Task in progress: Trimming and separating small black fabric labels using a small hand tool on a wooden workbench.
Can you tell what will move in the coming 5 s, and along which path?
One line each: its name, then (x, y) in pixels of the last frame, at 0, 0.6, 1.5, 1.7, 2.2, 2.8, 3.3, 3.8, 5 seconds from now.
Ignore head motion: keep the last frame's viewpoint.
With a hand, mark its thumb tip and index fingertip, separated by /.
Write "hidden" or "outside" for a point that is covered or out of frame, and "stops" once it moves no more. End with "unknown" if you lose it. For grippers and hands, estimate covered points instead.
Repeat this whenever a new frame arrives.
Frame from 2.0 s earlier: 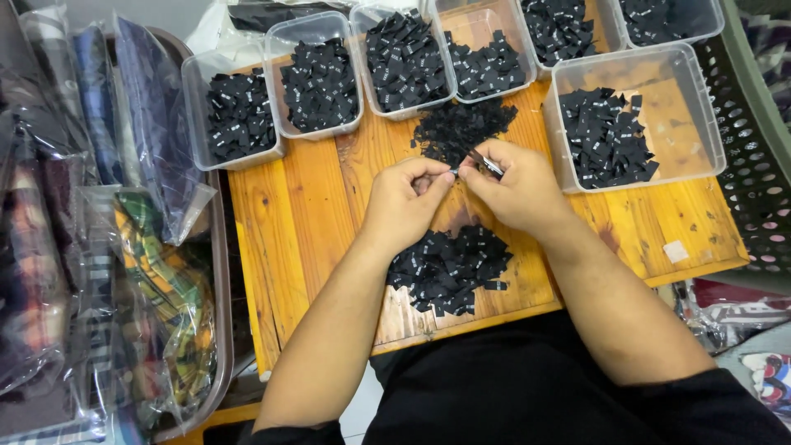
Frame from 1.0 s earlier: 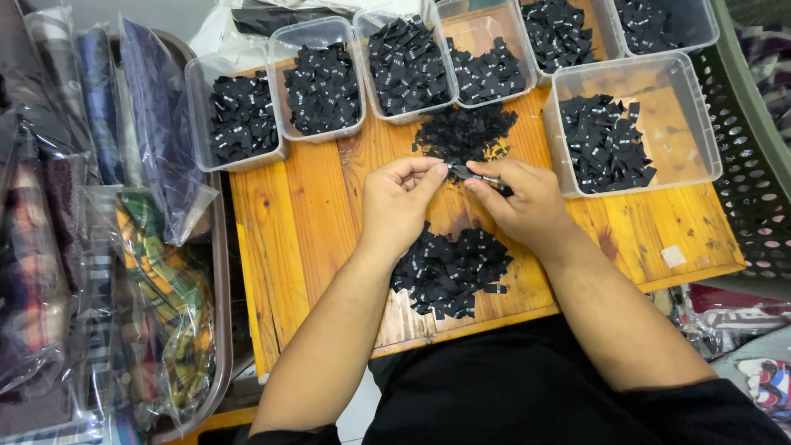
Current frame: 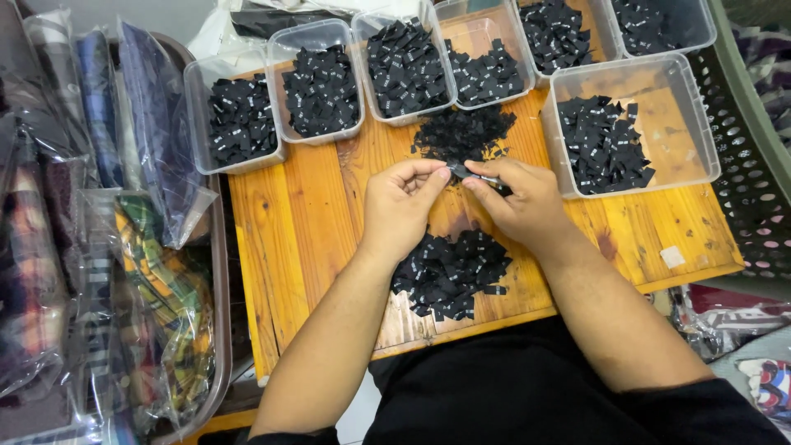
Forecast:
small thread snips: (483, 180) (482, 179) (489, 160) (489, 159) (491, 159) (498, 161) (500, 165) (489, 177) (478, 186)
small black fabric label: (452, 169) (453, 168) (433, 161) (437, 164) (438, 165) (438, 162) (438, 167) (443, 163) (453, 177)
left hand: (444, 170)/(445, 162) (446, 170)/(447, 161) (427, 166)/(434, 158) (429, 165)/(437, 155) (438, 173)/(430, 141) (431, 170)/(428, 144) (434, 174)/(438, 154) (438, 170)/(436, 154) (450, 176)/(451, 169)
right hand: (465, 178)/(467, 167) (466, 174)/(467, 166) (476, 163)/(485, 143) (474, 160)/(480, 148) (479, 160)/(482, 120) (486, 159)/(492, 127) (478, 165)/(485, 154) (479, 172)/(468, 163) (466, 183)/(456, 175)

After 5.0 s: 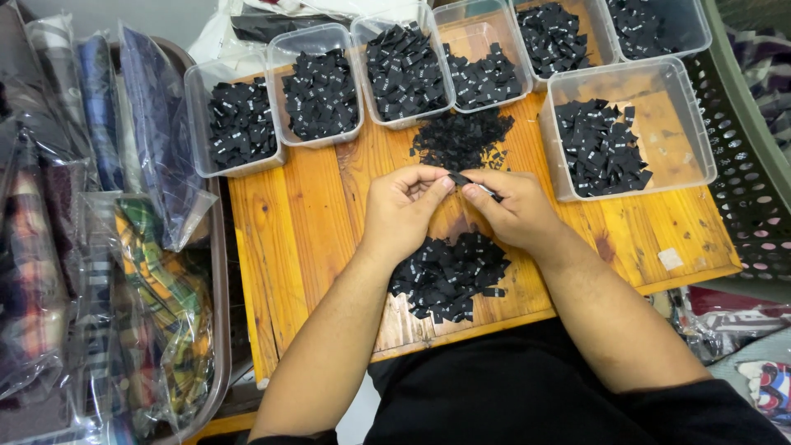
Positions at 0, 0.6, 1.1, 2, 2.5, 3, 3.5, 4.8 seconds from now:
small thread snips: (477, 188) (477, 187) (481, 189) (498, 171) (490, 179) (614, 138) (603, 143) (482, 188)
small black fabric label: hidden hidden hidden hidden hidden hidden (424, 227) (450, 176)
left hand: (450, 179)/(450, 172) (448, 180)/(449, 174) (447, 183)/(449, 177) (424, 170)/(445, 163) (451, 193)/(457, 164) (418, 220)/(425, 223) (414, 232)/(424, 227) (444, 176)/(445, 163)
right hand: (466, 185)/(456, 177) (463, 186)/(455, 180) (463, 182)/(453, 180) (476, 169)/(478, 166) (465, 176)/(465, 173) (592, 127)/(599, 122) (585, 135)/(589, 110) (466, 185)/(460, 170)

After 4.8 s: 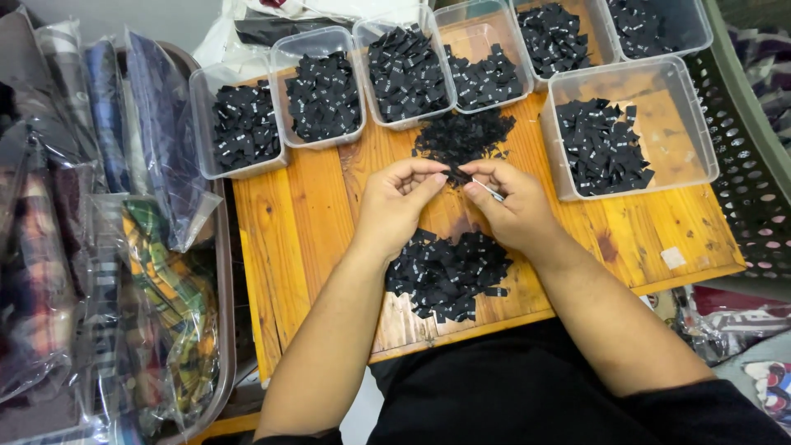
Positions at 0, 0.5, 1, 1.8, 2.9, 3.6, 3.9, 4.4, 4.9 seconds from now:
small thread snips: (483, 187) (481, 187) (481, 187) (481, 189) (481, 191) (483, 191) (499, 176) (495, 178) (490, 182)
small black fabric label: (451, 174) (454, 178) (454, 177) (453, 177) (453, 181) (454, 180) (441, 173) (432, 166) (431, 172)
left hand: (446, 175)/(446, 162) (449, 181)/(451, 169) (447, 174)/(450, 166) (449, 177)/(452, 168) (451, 185)/(454, 175) (451, 184)/(454, 173) (442, 181)/(446, 162) (434, 165)/(436, 153) (425, 160)/(437, 159)
right hand: (468, 184)/(462, 168) (466, 185)/(463, 166) (464, 185)/(464, 169) (462, 185)/(460, 169) (461, 190)/(458, 176) (464, 186)/(460, 177) (483, 169)/(484, 152) (478, 172)/(479, 153) (474, 178)/(472, 160)

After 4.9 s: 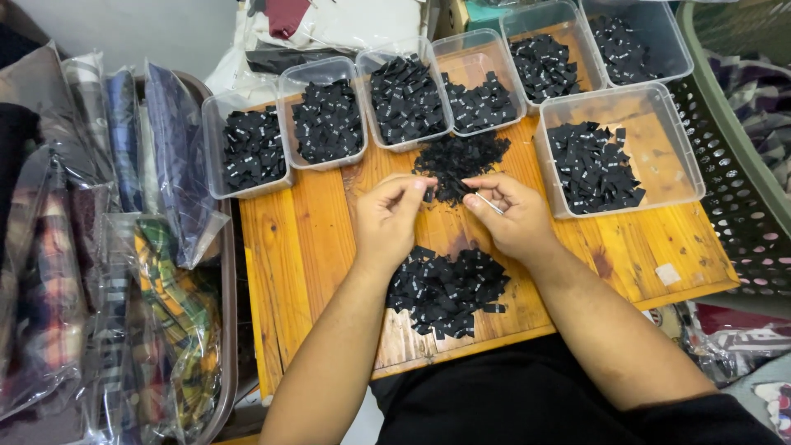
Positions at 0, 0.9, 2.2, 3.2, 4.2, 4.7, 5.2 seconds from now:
small thread snips: (486, 201) (481, 202) (479, 207) (476, 207) (480, 201) (504, 194) (606, 163)
small black fabric label: (429, 192) (447, 190) (450, 196) (447, 199) (449, 196) (485, 186) hidden
left hand: (423, 181)/(434, 179) (439, 190)/(437, 177) (444, 196)/(445, 188) (446, 200)/(446, 193) (443, 204)/(447, 184) (442, 217)/(446, 199) (366, 234)/(377, 232)
right hand: (470, 197)/(468, 180) (467, 201)/(464, 185) (465, 203)/(462, 189) (460, 207)/(457, 194) (458, 200)/(457, 187) (480, 193)/(476, 187) (604, 169)/(605, 137)

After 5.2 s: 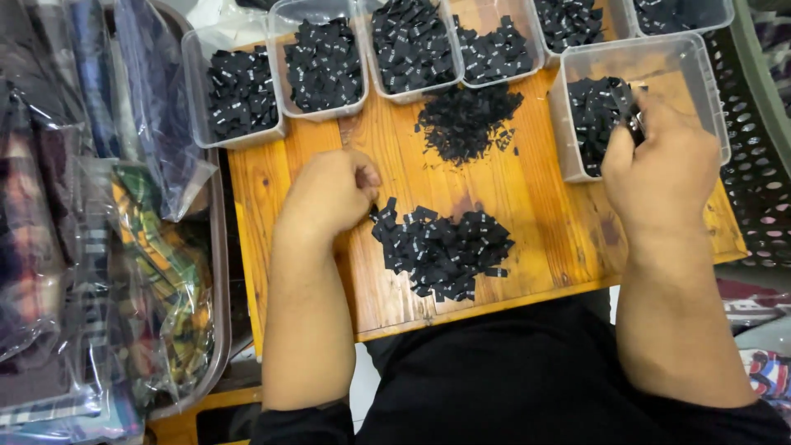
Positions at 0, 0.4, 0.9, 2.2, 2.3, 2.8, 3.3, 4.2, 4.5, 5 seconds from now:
small thread snips: (632, 120) (520, 158) (465, 191) (499, 164) (500, 163) (501, 168) (502, 156) (484, 160) stops
small black fabric label: hidden hidden (366, 221) (462, 159) (463, 156) (457, 156) (464, 161) (460, 150) stops
left hand: (366, 191)/(377, 189) (394, 215)/(384, 203) (363, 215)/(362, 206) (457, 167)/(462, 158) (457, 165)/(464, 153) (453, 162)/(450, 127) (461, 174)/(464, 135) (453, 152)/(452, 138) (451, 152)/(451, 142) (455, 155)/(454, 145)
right hand: (628, 126)/(633, 89) (516, 157)/(502, 125) (460, 187)/(444, 169) (470, 166)/(469, 155) (469, 166)/(468, 154) (477, 165)/(469, 155) (463, 171)/(465, 160) (480, 162)/(470, 147) (478, 167)/(474, 150) (474, 168)/(472, 151)

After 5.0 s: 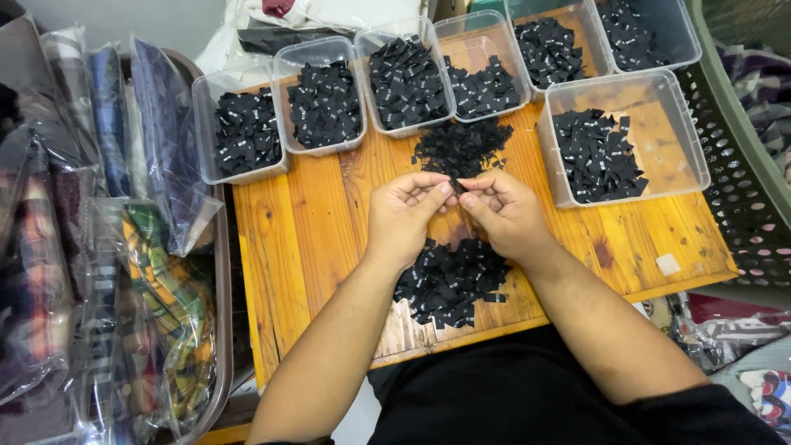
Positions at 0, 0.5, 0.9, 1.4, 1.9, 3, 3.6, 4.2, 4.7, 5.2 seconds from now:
small thread snips: (475, 194) (474, 194) (474, 194) (488, 186) (491, 187) (492, 184) (485, 188) (480, 200) stops
right hand: (468, 198)/(465, 182) (470, 197)/(465, 182) (468, 196)/(464, 187) (476, 185)/(471, 174) (465, 188)/(468, 179) (466, 189)/(466, 183) (482, 184)/(465, 172) (468, 200)/(463, 184) stops

